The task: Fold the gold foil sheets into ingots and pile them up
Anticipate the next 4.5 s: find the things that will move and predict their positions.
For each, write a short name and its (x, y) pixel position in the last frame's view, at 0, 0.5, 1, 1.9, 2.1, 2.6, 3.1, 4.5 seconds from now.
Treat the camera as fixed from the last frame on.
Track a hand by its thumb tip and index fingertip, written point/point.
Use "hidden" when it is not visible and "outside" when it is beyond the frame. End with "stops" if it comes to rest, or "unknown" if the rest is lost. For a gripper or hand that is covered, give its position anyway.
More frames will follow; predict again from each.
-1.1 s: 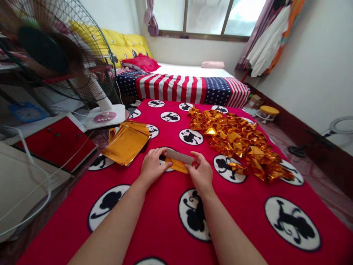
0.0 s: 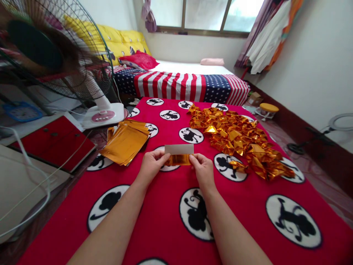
right hand: (191, 155)/(190, 162) (190, 159)/(190, 162) (189, 159)/(191, 158) (192, 157)/(191, 159) (192, 158)/(192, 157) (192, 159)/(193, 156) (192, 159)/(193, 156) (183, 162)/(189, 160)

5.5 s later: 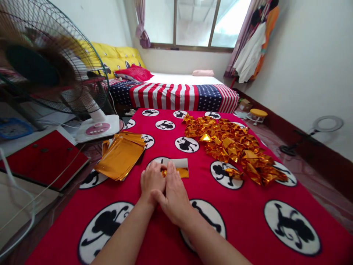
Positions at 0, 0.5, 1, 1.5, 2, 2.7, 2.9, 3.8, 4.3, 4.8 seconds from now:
left hand: (166, 169)/(165, 170) (165, 169)/(167, 169) (192, 188)/(185, 165) (164, 171)/(159, 158) (171, 170)/(174, 169) (165, 169)/(168, 172) (168, 170)/(170, 169) (167, 169)/(163, 165) (168, 170)/(163, 172) (170, 168)/(168, 171)
right hand: (152, 189)/(167, 165) (168, 195)/(177, 169) (175, 192)/(174, 171) (167, 194)/(177, 169) unknown

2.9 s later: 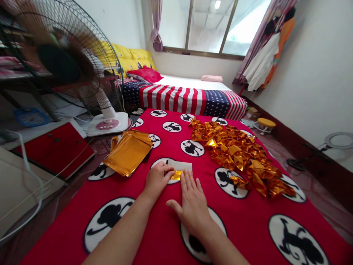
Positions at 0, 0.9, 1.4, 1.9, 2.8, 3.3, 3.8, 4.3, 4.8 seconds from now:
left hand: (173, 171)/(175, 170) (172, 170)/(168, 166) (173, 172)/(168, 173) (176, 170)/(173, 172) (176, 169)/(171, 160) stops
right hand: (168, 199)/(181, 174) (173, 191)/(183, 172) (187, 178)/(194, 165) (196, 170)/(194, 177) (195, 171)/(195, 179) (195, 172)/(198, 171) (194, 171)/(195, 175) (194, 174)/(195, 176) (195, 175)/(199, 174)

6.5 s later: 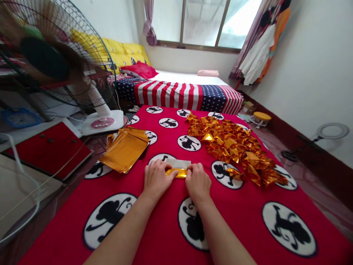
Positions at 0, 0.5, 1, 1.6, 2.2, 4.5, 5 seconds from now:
gold foil sheet with gray backing: (178, 169) (178, 168) (178, 169) (178, 169) (178, 169) (186, 162) (186, 161)

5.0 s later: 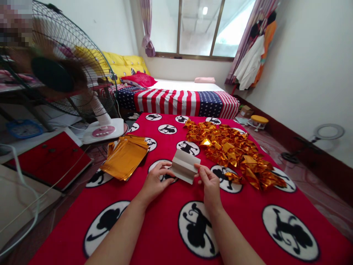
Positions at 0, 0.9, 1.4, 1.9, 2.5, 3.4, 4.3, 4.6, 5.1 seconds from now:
gold foil sheet with gray backing: (185, 166) (178, 170) (178, 171) (177, 176) (178, 173) (178, 172) (176, 169) (176, 171) (176, 175)
left hand: (174, 179)/(175, 177) (174, 174)/(168, 159) (174, 174)/(171, 164) (174, 176)/(172, 170) (171, 171)/(166, 159) (168, 168)/(163, 159) (166, 166)/(160, 158) (167, 168)/(162, 160) (166, 169)/(168, 163)
right hand: (201, 167)/(196, 165) (196, 169)/(189, 172) (184, 179)/(184, 179) (184, 182)/(185, 185) (184, 178)/(186, 167) (187, 176)/(191, 166) (188, 173)/(190, 175) (188, 175)/(190, 176) (186, 182)/(181, 180)

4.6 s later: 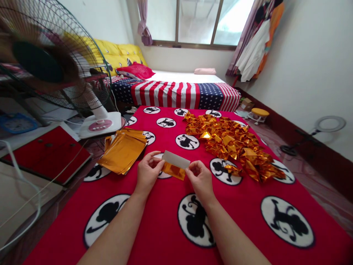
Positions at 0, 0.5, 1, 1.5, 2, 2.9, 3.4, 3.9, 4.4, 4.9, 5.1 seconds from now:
left hand: (165, 161)/(160, 154) (165, 163)/(166, 157) (165, 162)/(167, 160) (170, 170)/(176, 172) (166, 177)/(176, 177) (175, 182)/(180, 177) (174, 181)/(180, 177) (176, 182)/(183, 180) (178, 180)/(180, 179) (177, 179)/(178, 180) (176, 177)/(177, 179)
right hand: (187, 169)/(189, 169) (185, 175)/(180, 173) (184, 174)/(178, 173) (185, 176)/(179, 174) (187, 179)/(179, 175) (185, 175)/(181, 174) (185, 176)/(181, 174) (185, 173)/(186, 175) (186, 176)/(186, 177) stops

